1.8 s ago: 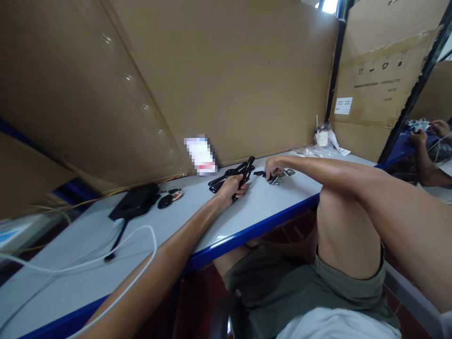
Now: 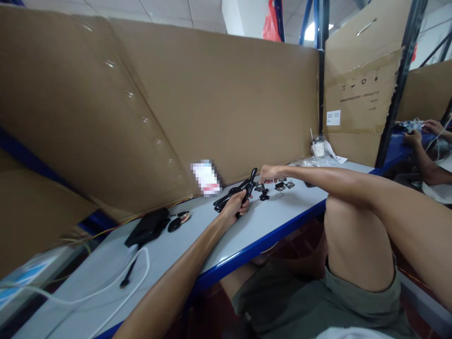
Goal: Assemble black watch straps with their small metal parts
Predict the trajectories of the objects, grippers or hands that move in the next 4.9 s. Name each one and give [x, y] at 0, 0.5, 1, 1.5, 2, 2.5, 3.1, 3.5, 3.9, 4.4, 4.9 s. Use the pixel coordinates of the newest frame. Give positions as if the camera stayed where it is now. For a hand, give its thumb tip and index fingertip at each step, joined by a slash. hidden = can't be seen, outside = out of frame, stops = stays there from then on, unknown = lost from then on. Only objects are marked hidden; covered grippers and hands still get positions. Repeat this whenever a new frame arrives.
black watch strap: [248, 191] [240, 186] [246, 187] [246, 187] [237, 194] [243, 192] [247, 192] [245, 191] [246, 191] [250, 189] [252, 188]
small square metal watch case: [260, 186] [248, 186] [246, 185] [244, 183] [236, 193] [241, 190] [245, 190] [245, 190] [246, 191] hidden hidden
small metal part: hidden hidden hidden hidden hidden [262, 194] [251, 188] [248, 187] [248, 191] hidden hidden
left hand: [249, 189]/[250, 196] [241, 185]/[242, 193] [252, 187]/[245, 195] [250, 185]/[247, 193] [241, 194]/[240, 194] [244, 194]/[246, 195] [248, 192]/[248, 196] [248, 189]/[247, 195] [251, 188]/[246, 196] [253, 187]/[250, 195] [254, 187]/[250, 195]
right hand: [255, 185]/[261, 185] [249, 182]/[250, 187] [254, 185]/[254, 190] [252, 185]/[251, 189] [263, 196]/[265, 193] [261, 199]/[263, 196] [252, 188]/[255, 190] [247, 189]/[251, 195] [243, 192]/[253, 198] [246, 185]/[253, 190] [246, 187]/[255, 190]

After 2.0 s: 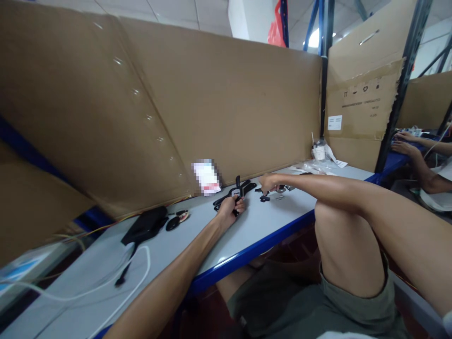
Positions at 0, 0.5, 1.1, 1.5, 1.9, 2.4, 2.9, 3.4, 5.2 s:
black watch strap: [237, 194] [244, 193] [247, 193] [245, 192] [246, 192] [250, 189] [252, 189] [252, 186] [253, 191]
small square metal watch case: [236, 193] [242, 191] [245, 191] [245, 191] [246, 192] hidden hidden hidden [253, 191]
small metal part: hidden [262, 195] [251, 189] [248, 188] [248, 192] hidden hidden hidden hidden
left hand: [241, 195]/[240, 195] [244, 194]/[246, 195] [248, 193]/[249, 197] [249, 190]/[248, 196] [252, 189]/[246, 196] [254, 188]/[250, 196] [255, 188]/[250, 196] [253, 186]/[251, 195] [253, 191]/[252, 200]
right hand: [263, 197]/[266, 194] [261, 200]/[263, 197] [252, 189]/[255, 191] [247, 190]/[252, 196] [243, 193]/[253, 199] [247, 185]/[254, 191] [247, 187]/[256, 191] [242, 186]/[255, 190] unknown

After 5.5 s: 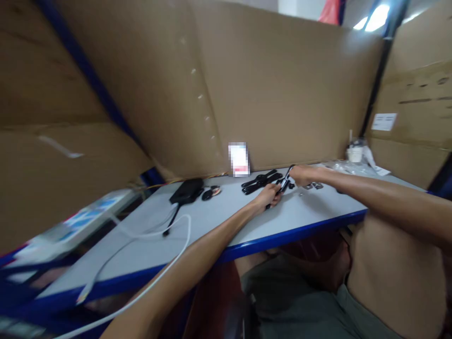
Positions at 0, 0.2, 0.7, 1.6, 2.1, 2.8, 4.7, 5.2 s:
black watch strap: [282, 186] [281, 182] [281, 189] [273, 195] stops
right hand: [296, 185]/[294, 185] [298, 179]/[300, 182] [282, 173]/[286, 175] [277, 183]/[276, 179] [278, 184]/[276, 180] [280, 184]/[280, 180] [278, 180]/[278, 185] unknown

